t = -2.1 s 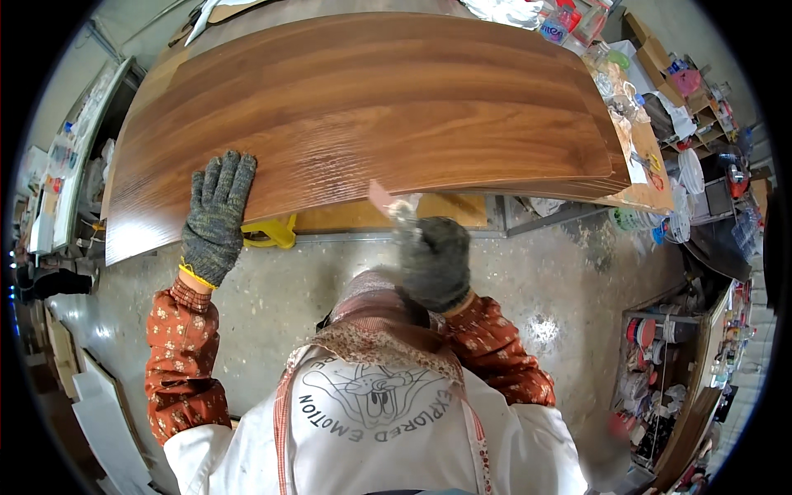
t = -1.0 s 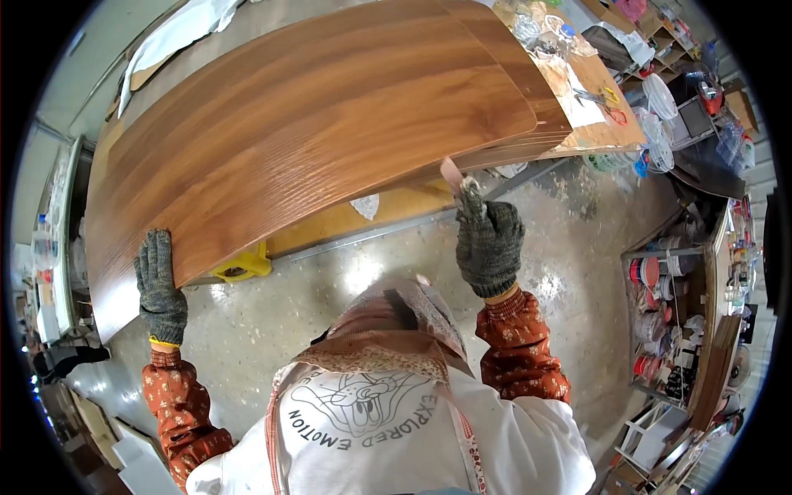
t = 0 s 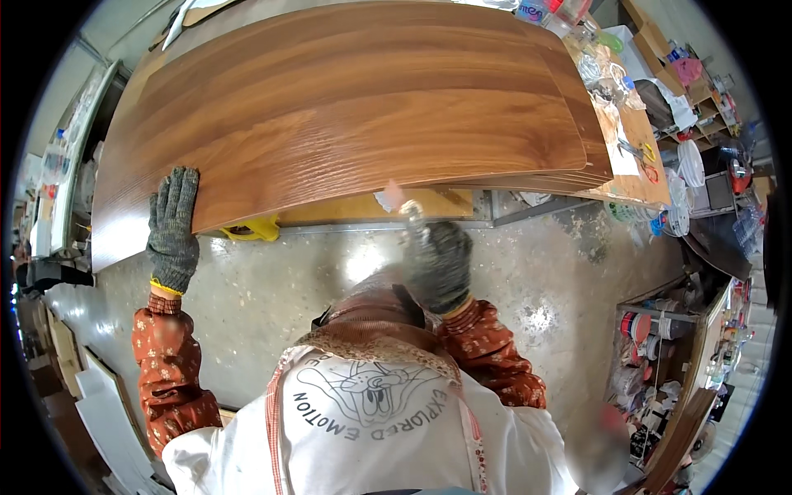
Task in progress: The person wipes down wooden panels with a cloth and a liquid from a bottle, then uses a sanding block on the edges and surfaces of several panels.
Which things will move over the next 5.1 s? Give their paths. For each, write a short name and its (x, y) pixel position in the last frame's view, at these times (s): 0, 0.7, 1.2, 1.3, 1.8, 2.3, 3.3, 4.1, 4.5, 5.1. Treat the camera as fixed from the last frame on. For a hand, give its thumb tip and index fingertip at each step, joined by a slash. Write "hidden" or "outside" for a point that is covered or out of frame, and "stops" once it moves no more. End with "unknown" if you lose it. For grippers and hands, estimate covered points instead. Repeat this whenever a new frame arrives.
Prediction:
brown wood-grain panel with a rounded corner: (340, 109) (340, 109) (340, 109) (340, 109) (340, 109) (340, 109) (340, 109) (340, 109) (342, 103) (272, 102)
small flat scraper blade: (395, 198) (384, 192) (326, 210) (318, 206) (343, 220) (332, 206) (297, 213) (321, 207) (477, 165) (645, 77)
left hand: (179, 222)/(192, 175) (183, 219)/(195, 174) (202, 214)/(200, 171) (201, 212)/(198, 171) (198, 217)/(197, 174) (189, 215)/(197, 173) (187, 213)/(197, 173) (187, 214)/(196, 172) (180, 221)/(189, 180) (183, 245)/(182, 211)
right hand: (422, 236)/(421, 201) (389, 242)/(386, 202) (358, 250)/(333, 215) (354, 247)/(332, 213) (374, 259)/(350, 225) (352, 220)/(347, 230) (323, 218)/(323, 225) (345, 221)/(344, 226) (490, 204)/(482, 184) (645, 107)/(647, 92)

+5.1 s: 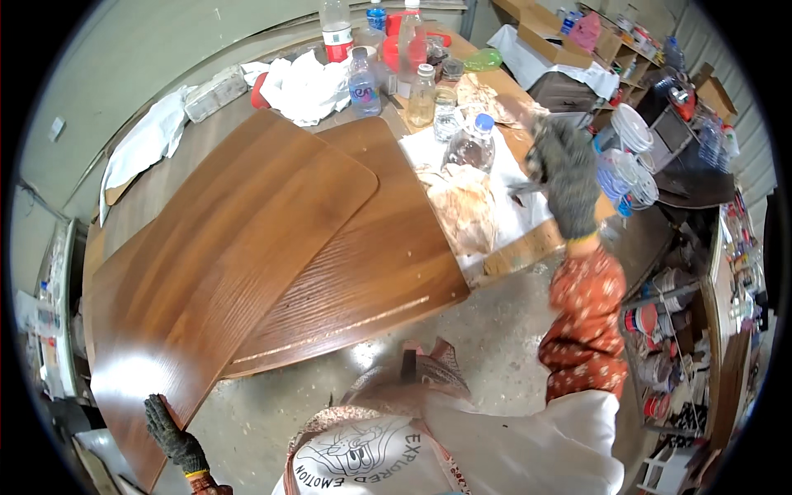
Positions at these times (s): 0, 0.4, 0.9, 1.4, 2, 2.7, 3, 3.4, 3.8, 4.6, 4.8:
brown wood-grain panel with a rounded corner: (198, 272) (182, 269) (180, 254) (173, 267) (177, 281) (213, 269) (244, 264) (258, 258) (265, 254) stops
small flat scraper blade: (517, 111) (456, 120) (472, 117) (472, 117) hidden hidden hidden hidden hidden hidden hidden
stained beige wiping cloth: (463, 207) (463, 207) (450, 197) (524, 174) (533, 198) stops
yellow sanding block: hidden hidden hidden (450, 195) (415, 236) (341, 319) (344, 367) (407, 348) (376, 368) (343, 370) (372, 360)
left hand: (167, 421)/(156, 397) (180, 433)/(161, 396) (177, 421)/(156, 393) (177, 427)/(157, 391) (174, 425)/(157, 390) (182, 419)/(173, 389) (184, 420)/(179, 393) (182, 416)/(176, 393) (171, 417)/(171, 393) stops
right hand: (530, 154)/(527, 130) (475, 119)/(474, 115) (461, 222)/(463, 198) (548, 183)/(555, 168) (450, 200)/(433, 186) (368, 338)/(340, 278) (349, 406)/(353, 327) (393, 376)/(409, 318) (378, 376)/(359, 346) (354, 370)/(319, 350) (381, 374)/(355, 343)

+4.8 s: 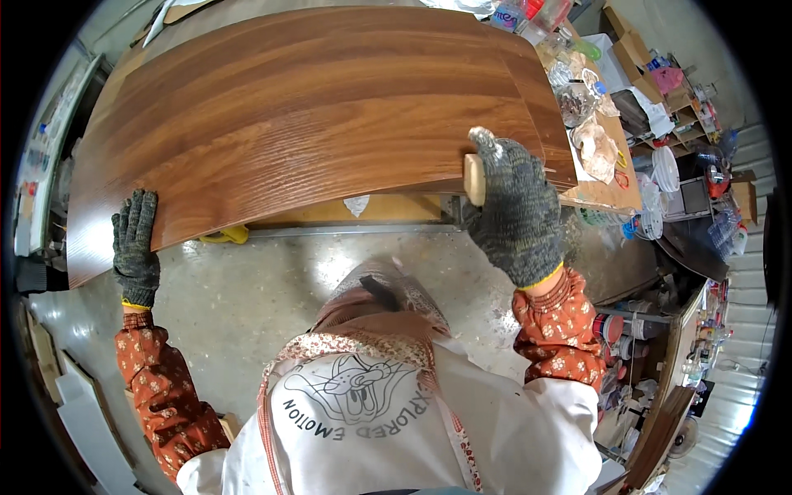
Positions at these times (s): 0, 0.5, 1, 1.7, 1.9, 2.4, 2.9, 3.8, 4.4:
yellow sanding block: (475, 178) (395, 205) (363, 206) (312, 209) (228, 227) (167, 241) (178, 214) (84, 234) (164, 202)
left hand: (137, 236)/(149, 197) (137, 236)/(151, 194) (143, 233)/(152, 193) (162, 227)/(160, 184) (160, 222)/(154, 183) (161, 209)/(152, 175) (124, 243)/(98, 254) (238, 260)/(226, 244) (250, 277)/(242, 266)
right hand: (469, 203)/(474, 147) (404, 211)/(402, 168) (269, 213)/(261, 190) (310, 222)/(282, 182) (241, 228)/(199, 195) (174, 245)/(140, 228) (191, 226)/(145, 190) (87, 253)/(82, 229) (175, 216)/(141, 199)

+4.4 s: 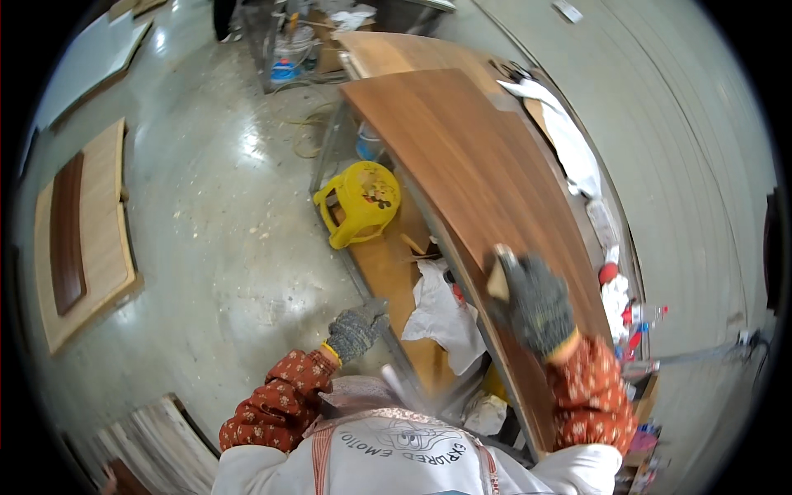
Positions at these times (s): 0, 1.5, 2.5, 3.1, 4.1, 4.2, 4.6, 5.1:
brown wood-grain panel with a rounded corner: (489, 198) (506, 278) (488, 247) stops
stained beige wiping cloth: (578, 449) (578, 449) (625, 431) (577, 394) (456, 204) (407, 152) (534, 292) (584, 412)
yellow sanding block: (500, 277) (582, 438) stops
left hand: (382, 321)/(382, 305) (533, 377)/(551, 365) (585, 429)/(609, 412) (578, 397)/(581, 381) (473, 216)/(475, 196) (419, 182)/(436, 155) (534, 310)/(546, 289) (586, 419)/(595, 399)
right hand: (496, 297)/(503, 255) (576, 438)/(596, 438) (609, 439)/(620, 432) (589, 347)/(597, 333) (595, 356)/(599, 344) (594, 355)/(599, 344) (596, 355)/(603, 343) (589, 372)/(602, 358)

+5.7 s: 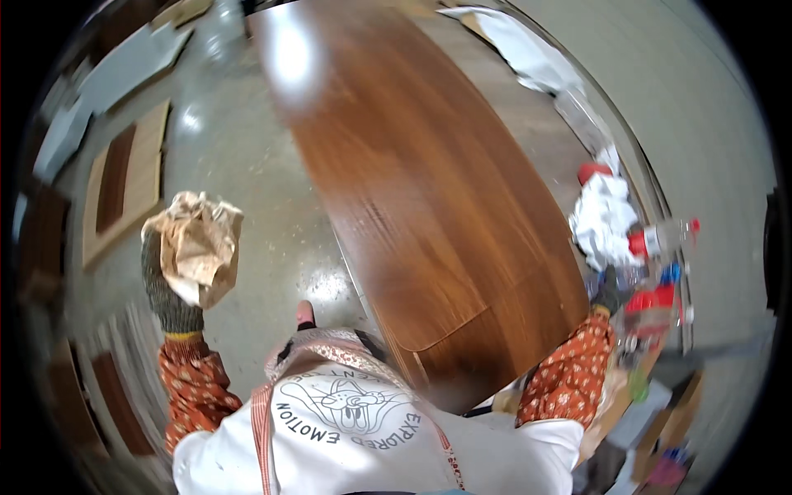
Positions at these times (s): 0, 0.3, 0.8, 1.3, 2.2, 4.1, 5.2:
stained beige wiping cloth: (198, 247) (215, 248) (262, 228) (267, 247) (240, 234) (314, 265) (264, 123)
plastic bottle with a blue and purple label: (622, 283) (651, 252) (366, 201) (362, 206) (630, 263) (586, 289) (586, 289)
left hand: (166, 242)/(169, 223) (179, 235)/(196, 214) (230, 192)/(266, 180) (253, 231)/(271, 217) (228, 241)/(208, 194) (306, 288)/(317, 255) (299, 134)/(300, 126)
right hand: (610, 267)/(630, 279) (656, 241)/(665, 244) (424, 219)/(398, 142) (310, 238)/(281, 197) (635, 241)/(664, 226) (510, 191)/(532, 180) (499, 184)/(524, 176)

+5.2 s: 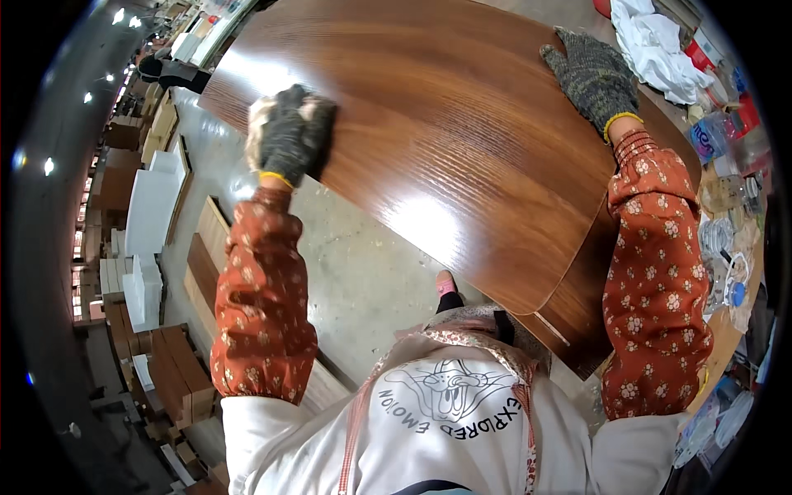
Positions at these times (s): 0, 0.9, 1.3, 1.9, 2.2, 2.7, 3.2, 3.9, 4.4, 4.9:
stained beige wiping cloth: (285, 127) (395, 119) (320, 150) (298, 266) (319, 241) (334, 228) (318, 248) (288, 247) (309, 117) (298, 126)
small clear bottle with a white cap: (728, 193) (728, 193) (728, 193) (721, 138) (715, 114) (565, 88) (445, 103) (352, 100) (518, 36) (583, 51)
left hand: (325, 115)/(320, 108) (451, 160)/(445, 112) (347, 151)/(335, 125) (260, 259)/(272, 243) (278, 234)/(290, 216) (301, 223)/(307, 206) (297, 245)/(299, 234) (261, 254)/(259, 238) (329, 111)/(325, 98) (329, 111)/(325, 107)
right hand: (551, 51)/(569, 32) (544, 52)/(559, 44) (653, 136)/(685, 123) (725, 143)/(733, 148) unknown

